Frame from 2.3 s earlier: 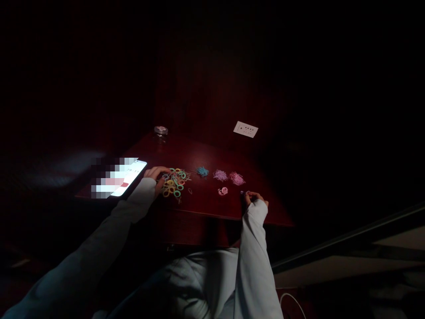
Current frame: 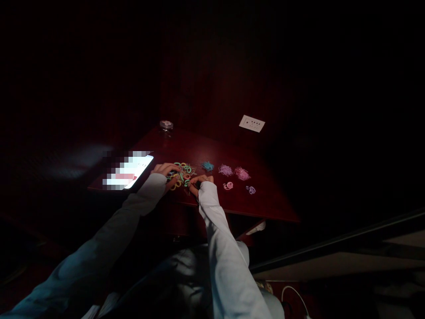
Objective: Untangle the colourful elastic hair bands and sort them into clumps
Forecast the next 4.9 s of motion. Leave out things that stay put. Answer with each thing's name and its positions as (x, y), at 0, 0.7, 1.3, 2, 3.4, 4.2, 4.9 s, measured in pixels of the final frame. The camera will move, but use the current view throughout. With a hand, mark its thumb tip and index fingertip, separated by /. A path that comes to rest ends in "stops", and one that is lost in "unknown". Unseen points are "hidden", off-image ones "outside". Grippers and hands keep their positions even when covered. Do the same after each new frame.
green hair band: (187, 183) (205, 182) hidden hidden hidden hidden hidden
left hand: (176, 174)/(178, 171) (194, 202)/(202, 193) (176, 170)/(182, 172) (175, 170)/(177, 169) (171, 166)/(173, 165) (168, 164)/(170, 162) (166, 164)/(167, 162)
right hand: (188, 185)/(188, 183) (207, 183)/(207, 181) (195, 176)/(194, 174) (188, 168)/(189, 172) (195, 167)/(194, 169) (197, 169)/(196, 170) (181, 160)/(182, 161)

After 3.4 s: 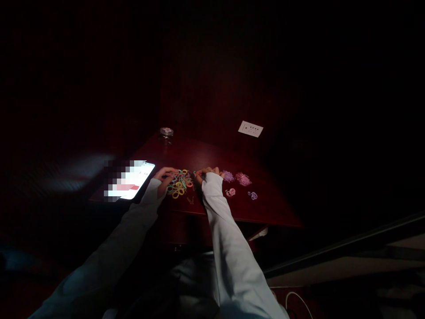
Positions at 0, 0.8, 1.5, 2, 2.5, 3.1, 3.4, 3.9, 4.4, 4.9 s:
green hair band: (184, 173) (184, 173) (184, 171) (213, 185) (207, 188) hidden hidden hidden hidden hidden
green hair band: hidden hidden hidden hidden hidden (183, 181) (183, 181) (183, 181) (187, 182) (197, 182)
left hand: (174, 174)/(175, 173) (171, 173)/(172, 170) (169, 172)/(169, 170) (170, 172)/(169, 170) (168, 167)/(173, 169) (170, 169)/(175, 170) (173, 170)/(176, 172) stops
right hand: (196, 174)/(196, 176) (199, 177)/(198, 178) (183, 167)/(183, 168) (218, 181)/(217, 184) (213, 185)/(213, 185) (188, 185)/(187, 187) (190, 183)/(190, 186) (188, 186)/(189, 189) (190, 185)/(190, 188) (198, 181)/(197, 184)

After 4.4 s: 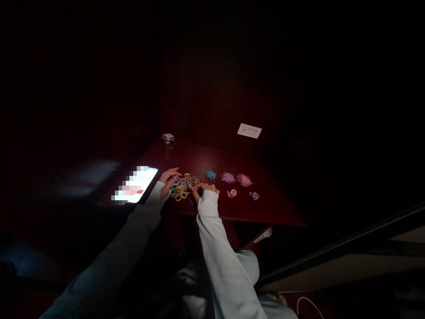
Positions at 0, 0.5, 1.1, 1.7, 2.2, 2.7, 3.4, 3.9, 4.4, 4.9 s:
green hair band: (189, 185) (198, 185) hidden hidden hidden hidden hidden hidden hidden hidden
green hair band: hidden hidden (184, 189) (186, 188) (191, 190) (193, 182) (199, 184) (200, 184) (213, 191) (213, 191)
left hand: (175, 174)/(178, 176) (175, 176)/(180, 177) (179, 180)/(184, 181) (179, 180)/(184, 181) (184, 186)/(190, 183) (184, 183)/(187, 184) (189, 189)/(191, 191) (189, 190)/(192, 192) (177, 173)/(181, 176) unknown
right hand: (192, 188)/(192, 190) (199, 183)/(199, 187) (189, 191)/(191, 191) (190, 190)/(189, 193) (194, 188)/(193, 190) (195, 187)/(194, 186) (198, 183)/(192, 189) (193, 185)/(193, 185) (213, 180)/(213, 184) (187, 195)/(188, 195)

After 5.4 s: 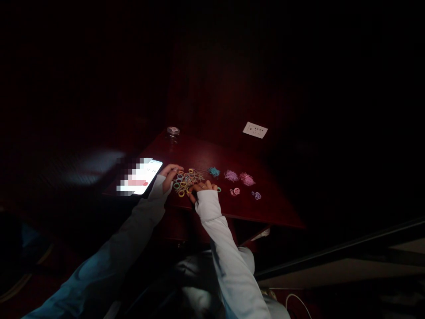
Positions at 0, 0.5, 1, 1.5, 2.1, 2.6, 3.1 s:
yellow hair band: (189, 191) (191, 188) (190, 188) (185, 190) (209, 180) (272, 199) hidden
right hand: (188, 193)/(189, 192) (193, 187)/(194, 189) (190, 189)/(191, 190) (181, 194)/(183, 194) (209, 178)/(208, 182) (269, 195)/(274, 204) (264, 187)/(265, 190)

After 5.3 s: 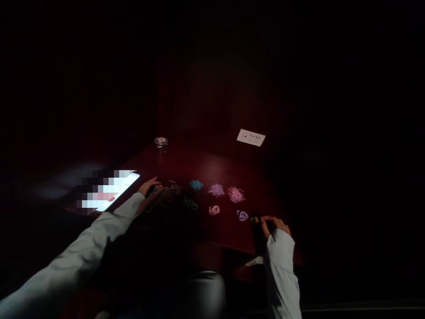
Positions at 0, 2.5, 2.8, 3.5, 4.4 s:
left hand: (159, 186)/(162, 184) (155, 182)/(162, 183) (155, 182)/(162, 183) (162, 190)/(165, 188) (148, 179)/(155, 180)

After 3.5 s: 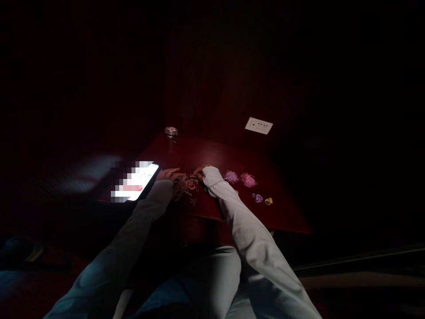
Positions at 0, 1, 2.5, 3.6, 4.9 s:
left hand: (182, 178)/(184, 177) (170, 168)/(175, 170) (172, 171)/(176, 172) (172, 177)/(179, 174) (179, 175)/(178, 177)
right hand: (198, 174)/(194, 173) (194, 172)/(192, 172) (216, 186)/(213, 185) (201, 194)/(201, 191) (196, 184)/(194, 181)

